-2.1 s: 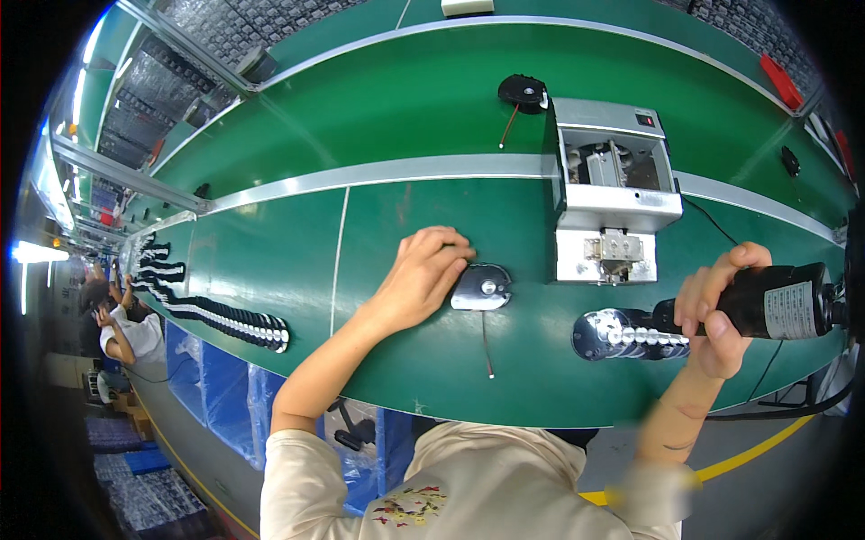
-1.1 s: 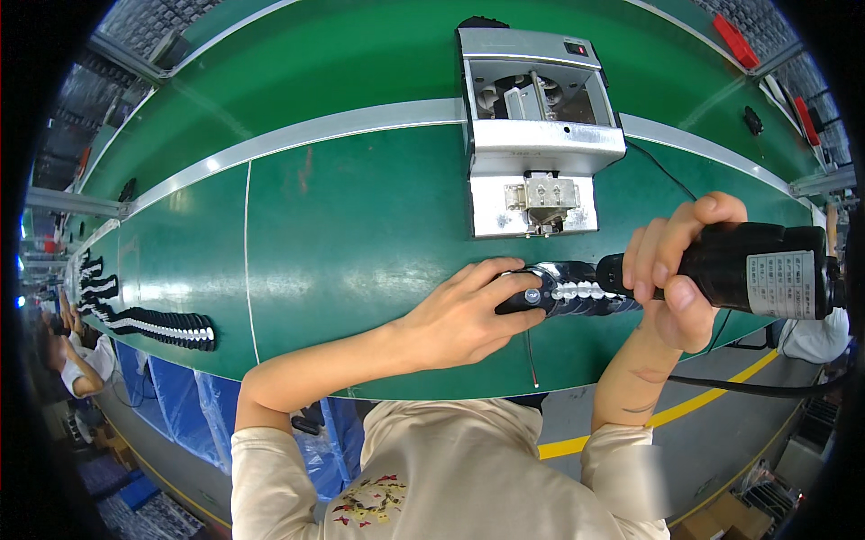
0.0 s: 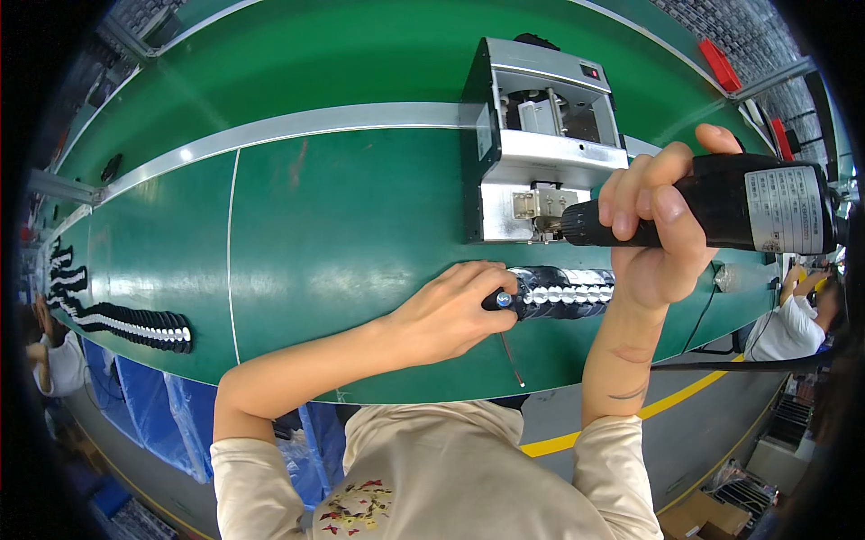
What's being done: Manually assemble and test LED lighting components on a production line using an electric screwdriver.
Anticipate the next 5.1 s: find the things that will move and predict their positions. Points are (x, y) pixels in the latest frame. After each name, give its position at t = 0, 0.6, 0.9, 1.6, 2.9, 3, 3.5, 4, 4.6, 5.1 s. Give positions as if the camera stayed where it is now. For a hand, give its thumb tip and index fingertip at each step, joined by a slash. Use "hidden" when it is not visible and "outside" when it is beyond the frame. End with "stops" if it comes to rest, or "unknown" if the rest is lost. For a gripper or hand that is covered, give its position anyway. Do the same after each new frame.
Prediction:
black electric screwdriver: (710, 205) (650, 281) (626, 279) (699, 240) (611, 355) (612, 352) (725, 282) (716, 268) (674, 239) (694, 241)
black LED housing with red wire: (492, 293) (490, 297) (490, 298) (487, 296) (485, 297) (483, 297) (482, 301) (362, 48) stops
black LED housing with red wire: (111, 167) (111, 167) (111, 167) (111, 167) (111, 167) (111, 167) (111, 167) (111, 167) (111, 167) (195, 137)
left hand: (493, 327)/(504, 321) (490, 333)/(506, 321) (486, 337)/(505, 323) (489, 330)/(507, 319) (489, 335)/(503, 327) (487, 340)/(503, 326) (483, 331)/(504, 316) (340, 164)/(335, 117) (479, 469)/(466, 477) (231, 65)/(216, 65)
right hand: (664, 193)/(692, 108) (608, 288)/(666, 226) (571, 283)/(630, 237) (699, 235)/(748, 146) (538, 357)/(597, 322) (535, 353)/(590, 318) (735, 300)/(753, 201) (693, 273)/(716, 194) (659, 225)/(667, 200) (648, 225)/(678, 189)

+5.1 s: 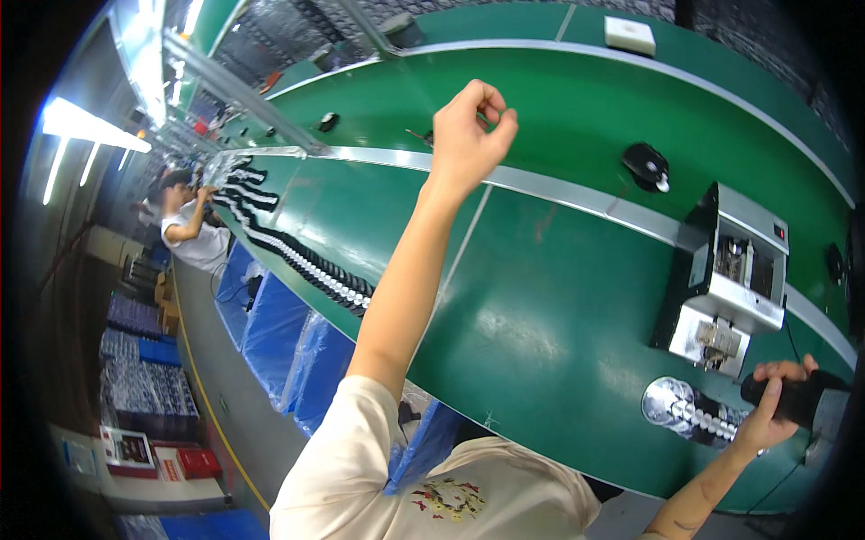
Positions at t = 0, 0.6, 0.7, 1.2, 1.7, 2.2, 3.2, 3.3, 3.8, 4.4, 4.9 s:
black electric screwdriver: (800, 402) (791, 394) (789, 394) (792, 393) (800, 407) (797, 412) (795, 438) (796, 435) (810, 363) (776, 412) (749, 420)
black LED housing with red wire: (462, 159) (484, 165) (507, 184) (518, 276) (579, 332) (653, 394) (653, 398) (655, 398) (648, 399) stops
left hand: (510, 115)/(497, 109) (499, 177)/(488, 158) (515, 207)/(520, 172) (531, 290)/(539, 269) (562, 355)/(562, 343) (632, 420)/(653, 416) (634, 426)/(649, 422) (640, 423)/(649, 420) (632, 424)/(646, 422) stops
right hand: (775, 378)/(806, 352) (775, 371)/(788, 359) (766, 369)/(783, 358) (770, 373)/(795, 345) (769, 384)/(799, 358) (755, 388)/(792, 357) (783, 447)/(838, 359) unknown

